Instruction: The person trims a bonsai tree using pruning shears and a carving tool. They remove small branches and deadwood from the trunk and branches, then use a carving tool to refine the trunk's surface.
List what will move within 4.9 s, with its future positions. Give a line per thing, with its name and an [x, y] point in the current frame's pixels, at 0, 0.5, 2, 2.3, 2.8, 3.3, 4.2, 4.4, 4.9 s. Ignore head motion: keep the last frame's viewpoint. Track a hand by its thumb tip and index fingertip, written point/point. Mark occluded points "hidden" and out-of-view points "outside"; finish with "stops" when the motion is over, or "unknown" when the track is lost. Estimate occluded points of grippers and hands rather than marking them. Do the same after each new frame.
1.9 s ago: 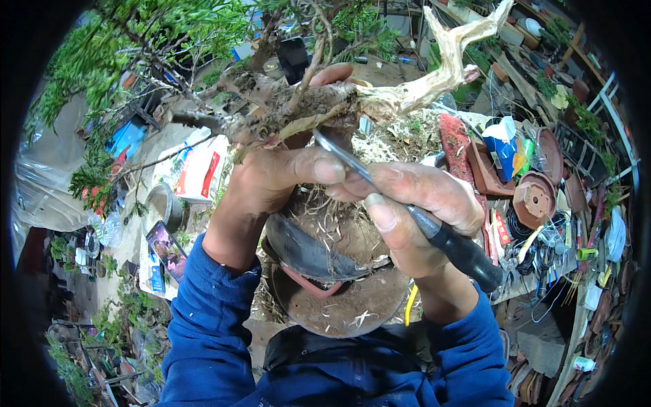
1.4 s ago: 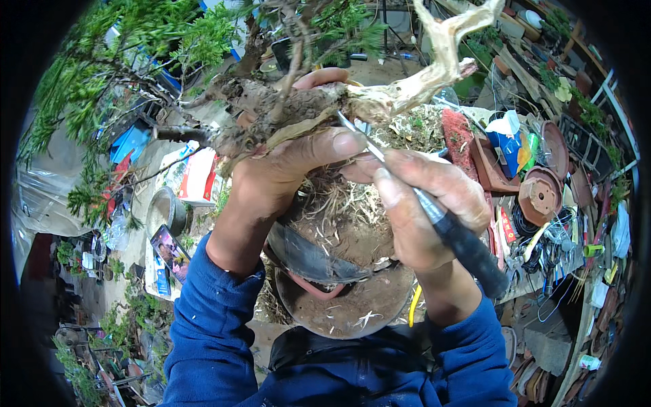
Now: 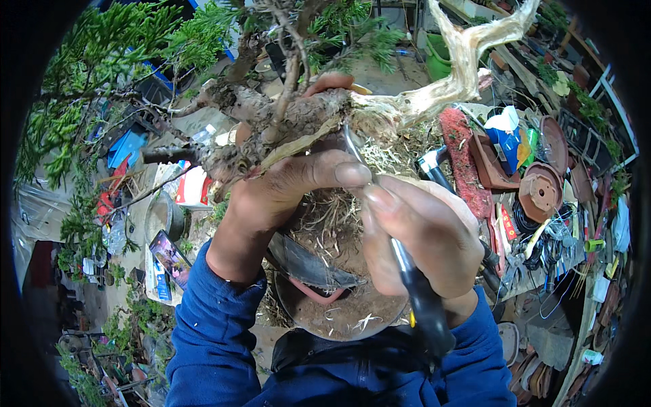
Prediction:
carving tool with black handle and curved steel tip: [401, 254] [435, 218] [372, 285] [406, 279] [447, 287] [488, 171] [448, 203] [442, 229] [458, 157]
juniper bonsai tree in a black pot: [291, 118] [290, 114] [290, 121] [291, 119] [300, 108] [293, 95] [302, 108] stops
left hand: [368, 174]/[332, 80] [366, 183]/[353, 78] [351, 156]/[337, 87] [370, 144]/[354, 79] [371, 147]/[354, 72] [390, 146]/[361, 64] [391, 146]/[358, 74] [391, 163]/[358, 72] [399, 159]/[359, 79]
right hand: [380, 213]/[382, 197] [396, 222]/[391, 185] [348, 216]/[348, 195] [365, 204]/[376, 188] [424, 245]/[435, 226] [465, 165]/[432, 125] [409, 196]/[400, 160] [412, 222]/[413, 192] [462, 160]/[439, 139]

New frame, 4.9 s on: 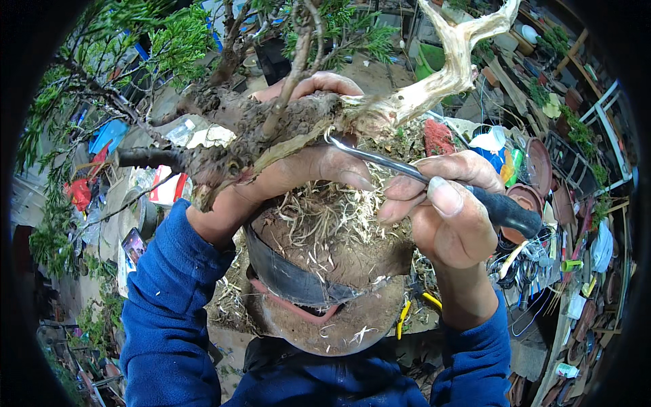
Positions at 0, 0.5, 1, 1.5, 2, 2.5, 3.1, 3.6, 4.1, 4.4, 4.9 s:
carving tool with black handle and curved steel tip: [442, 186] [406, 252] [441, 205] [429, 184] [424, 247] [456, 236] [439, 174] [411, 231] [438, 204] [440, 191] [405, 234]
juniper bonsai tree in a black pot: [283, 120] [283, 124] [290, 127] [286, 126] [291, 126] [287, 127] [285, 129] [272, 127] [272, 120] [268, 117] [279, 120]
left hand: [380, 183]/[346, 90] [374, 179]/[351, 100] [376, 194]/[357, 93] [382, 180]/[354, 97] [378, 174]/[366, 108] [368, 207]/[351, 100] [375, 205]/[352, 100] [367, 183]/[333, 92] [366, 190]/[333, 85] [365, 181]/[336, 84] [373, 166]/[350, 87]
right hand: [447, 190]/[424, 165] [386, 231]/[390, 210] [426, 211]/[419, 189] [435, 193]/[416, 171] [391, 227]/[401, 213] [426, 250]/[436, 217] [445, 183]/[425, 165] [394, 225]/[397, 204] [412, 217]/[416, 186] [409, 207]/[413, 176] [381, 252]/[389, 241]

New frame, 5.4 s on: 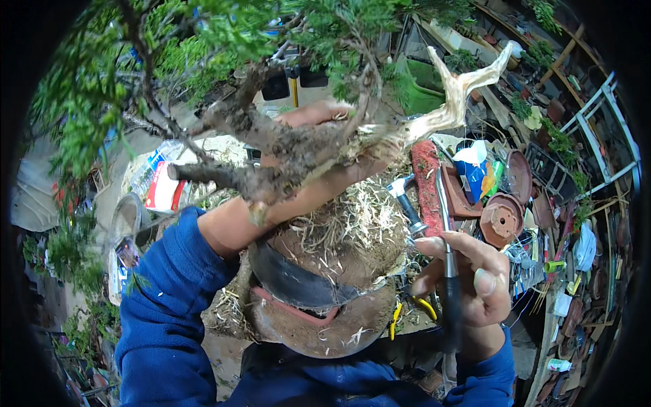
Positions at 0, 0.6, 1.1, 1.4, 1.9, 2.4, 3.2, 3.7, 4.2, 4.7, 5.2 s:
carving tool with black handle and curved steel tip: [450, 265] [369, 251] [362, 262] [370, 261] [381, 247] [378, 270] [346, 271] [378, 245] [383, 252] [354, 246] [383, 271]
juniper bonsai tree in a black pot: [305, 148] [276, 158] [306, 163] [310, 147] [290, 166] [287, 175] [287, 160] [291, 168] [291, 173] [295, 168] [299, 168]
left hand: [360, 168]/[362, 124] [343, 169]/[333, 129] [328, 186]/[336, 133] [340, 197]/[336, 119] [343, 200]/[329, 129] [342, 222]/[331, 139] [344, 202]/[343, 122] [337, 193]/[314, 129] [350, 200]/[332, 142] [330, 196]/[309, 128] [330, 194]/[318, 125]
right hand: [460, 277]/[446, 233] [378, 240]/[331, 194] [354, 274]/[362, 186] [362, 246]/[329, 200] [386, 226]/[329, 199] [383, 236]/[336, 192] [346, 267]/[345, 209] [386, 214]/[338, 182] [383, 228]/[345, 200] [334, 252]/[355, 204] [378, 225]/[359, 250]

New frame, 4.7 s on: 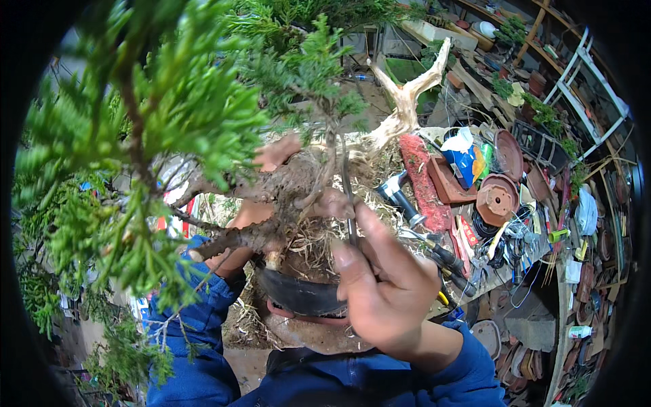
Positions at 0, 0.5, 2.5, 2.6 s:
carving tool with black handle and curved steel tip: [354, 242] [379, 258] [360, 244] [358, 246]
juniper bonsai tree in a black pot: [293, 181] [296, 181] [265, 174] [266, 175]
left hand: [328, 203]/[300, 143] [328, 200]/[308, 140] [322, 199]/[309, 126] [322, 199]/[309, 126]
right hand: [337, 250]/[350, 205] [369, 220]/[357, 244] [366, 254]/[338, 213] [363, 259]/[340, 212]

